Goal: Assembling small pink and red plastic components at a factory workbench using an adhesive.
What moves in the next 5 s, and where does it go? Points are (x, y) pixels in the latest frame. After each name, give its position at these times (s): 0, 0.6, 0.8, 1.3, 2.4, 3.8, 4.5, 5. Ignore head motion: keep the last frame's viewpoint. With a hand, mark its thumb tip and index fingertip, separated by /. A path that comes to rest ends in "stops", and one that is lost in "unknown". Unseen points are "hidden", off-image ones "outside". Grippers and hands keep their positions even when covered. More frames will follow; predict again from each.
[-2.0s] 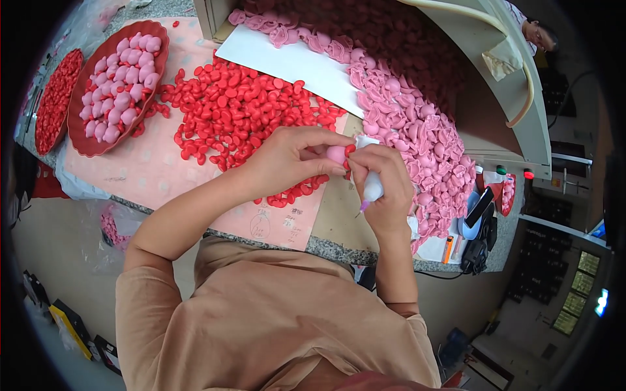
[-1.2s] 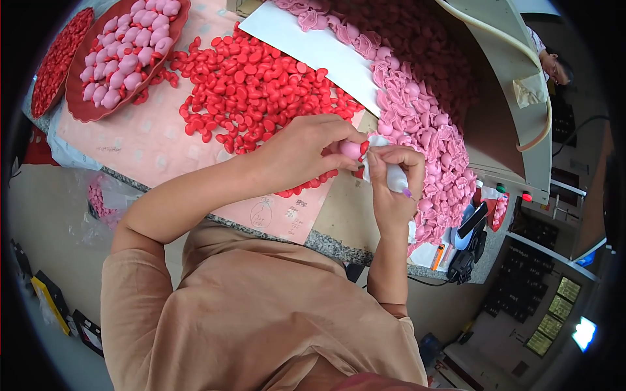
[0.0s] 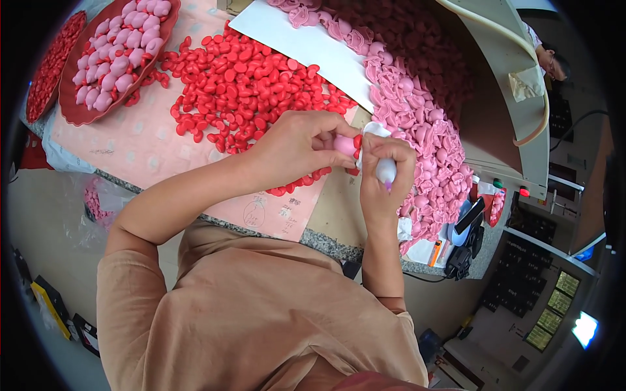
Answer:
pink plastic toy body with red feet: (346, 146) (388, 135) (395, 136) (407, 123) (394, 138) (384, 148) (394, 155) (389, 147)
small glue bottle with purple nozzle: (385, 173) (437, 182) (430, 161) (432, 149) (422, 163) (412, 174) (417, 175) (419, 172)
crumpled white tissue: (373, 135) (338, 199) stops
left hand: (341, 159)/(351, 136) (378, 155)/(393, 122) (391, 153)/(405, 120) (398, 132)/(407, 112) (392, 111)/(400, 139) (391, 123)/(383, 160) (401, 120)/(390, 164) (393, 117)/(384, 159)
right hand: (360, 149)/(376, 155) (405, 165)/(411, 146) (401, 152)/(405, 129) (404, 141)/(414, 117) (393, 149)/(407, 126) (381, 157)/(395, 137) (384, 165)/(401, 141) (388, 159)/(397, 137)

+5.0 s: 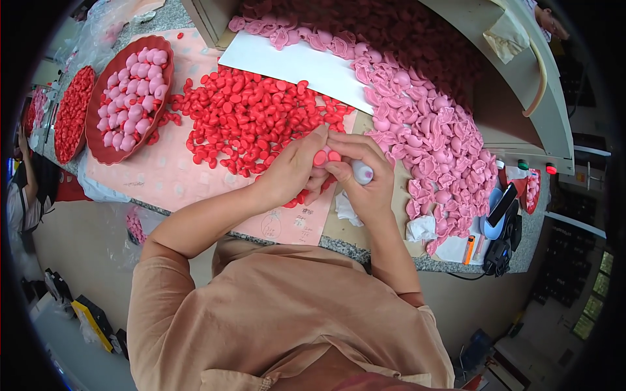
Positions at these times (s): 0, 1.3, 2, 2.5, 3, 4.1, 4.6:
pink plastic toy body with red feet: (326, 156) (342, 174) (341, 157) (383, 143) (404, 145) (379, 154) (371, 154)
small glue bottle with purple nozzle: (362, 173) (366, 181) (358, 166) (419, 165) (433, 157) (408, 160) (401, 157)
left hand: (322, 129)/(328, 167) (330, 156)/(341, 166) (331, 136)/(347, 147) (375, 131)/(389, 127) (396, 137)/(404, 123) (373, 149)/(382, 135) (364, 148)/(372, 139)
right hand: (327, 167)/(331, 146) (337, 190)/(336, 133) (327, 173)/(334, 130) (393, 157)/(388, 124) (417, 151)/(405, 131) (387, 161)/(378, 145) (379, 160)/(372, 145)

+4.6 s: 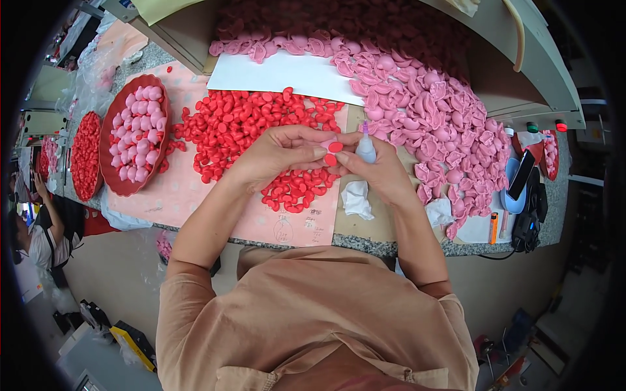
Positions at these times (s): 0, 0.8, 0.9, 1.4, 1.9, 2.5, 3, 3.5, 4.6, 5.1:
pink plastic toy body with red feet: (332, 152) (324, 156) (322, 156) (327, 156) (293, 118) (315, 136) (302, 128) (311, 134) (307, 140) (288, 160)
small glue bottle with purple nozzle: (366, 148) (358, 151) (356, 152) (362, 153) (368, 183) (372, 164) (364, 156) (364, 143) (348, 164) (333, 176)
small metal blade: hidden hidden hidden hidden hidden (336, 139) (329, 131) (334, 137) (322, 147) (307, 159)
left hand: (319, 149)/(330, 137) (310, 154)/(322, 143) (309, 154)/(320, 143) (315, 155)/(326, 139) (278, 121)/(297, 96) (299, 137)/(318, 114) (288, 131)/(304, 109) (294, 136)/(309, 114) (306, 151)/(313, 128) (288, 168)/(293, 148)
right hand: (340, 156)/(335, 142) (332, 160)/(328, 146) (331, 160)/(327, 146) (335, 158)/(331, 144) (362, 181)/(364, 168) (343, 146)/(348, 140) (334, 141)/(343, 126) (336, 142)/(332, 133) (324, 151)/(329, 145) (307, 164)/(312, 160)

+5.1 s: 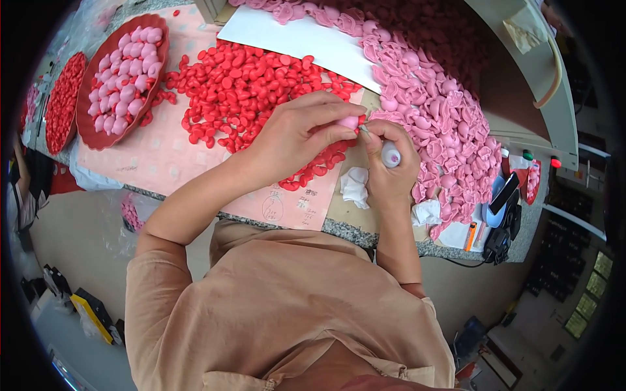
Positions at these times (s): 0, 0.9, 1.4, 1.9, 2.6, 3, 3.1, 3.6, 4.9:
pink plastic toy body with red feet: (350, 123) (361, 116) (342, 138) (377, 120) (372, 111) (402, 98) (408, 97) (419, 106) (422, 106)
small glue bottle with purple nozzle: (390, 155) (412, 159) (379, 171) (411, 154) (464, 169) (466, 163) (469, 164) (467, 162) (468, 156)
small metal blade: (363, 128) (384, 122) (346, 143) (391, 122) (433, 133) (435, 127) (440, 131) (449, 124) hidden
left hand: (349, 133)/(360, 111) (357, 127)/(368, 103) (356, 142)/(367, 124) (375, 128)/(381, 108) (367, 122)/(381, 98) (394, 99)/(405, 77) (401, 101)/(410, 78) (416, 114)/(422, 91) (416, 107)/(423, 87)
right hand: (363, 135)/(369, 131) (391, 127)/(399, 122) (366, 142)/(370, 135) (398, 127)/(403, 122) (435, 141)/(443, 135) (443, 137)/(449, 127) (446, 139)/(453, 128) (447, 137)/(458, 125) (445, 144)/(445, 127)

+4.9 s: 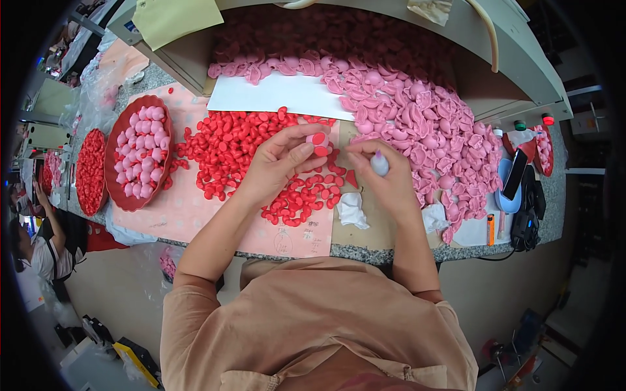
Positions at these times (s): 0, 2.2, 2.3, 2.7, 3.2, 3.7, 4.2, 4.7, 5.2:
pink plastic toy body with red feet: (318, 144) (326, 166) stops
small glue bottle with purple nozzle: (379, 164) (359, 163) stops
left hand: (308, 148)/(318, 127) (317, 165)/(325, 155) (318, 165)/(325, 155) (319, 165)/(326, 155) (322, 164)/(329, 154) (325, 163)/(332, 153) (324, 163)/(331, 154) stops
right hand: (352, 163)/(348, 150) (335, 169)/(331, 158) (336, 169)/(332, 158) (337, 168)/(333, 158) stops

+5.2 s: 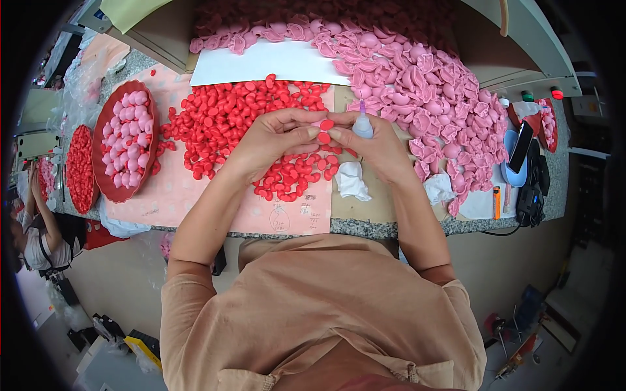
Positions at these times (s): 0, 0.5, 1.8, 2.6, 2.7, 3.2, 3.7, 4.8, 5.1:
pink plastic toy body with red feet: (324, 130) (323, 129) (319, 124) (300, 123) (299, 122) (305, 117) (319, 115) (329, 116) (316, 104)
small glue bottle with purple nozzle: (363, 125) (363, 124) (358, 119) (346, 127) (347, 126) (354, 123) (364, 120) (370, 117) (361, 106)
left hand: (313, 129)/(322, 118) (311, 129)/(321, 116) (308, 123)/(317, 113) (297, 142)/(300, 109) (296, 140)/(298, 107) (302, 137)/(304, 103) (312, 125)/(318, 98) (325, 122)/(329, 99) (307, 113)/(311, 88)
right hand: (334, 132)/(330, 123) (334, 132)/(329, 122) (330, 127)/(325, 117) (315, 129)/(311, 112) (315, 129)/(310, 113) (322, 123)/(317, 108) (336, 119)/(329, 104) (345, 118)/(336, 112) (336, 107)/(325, 101)

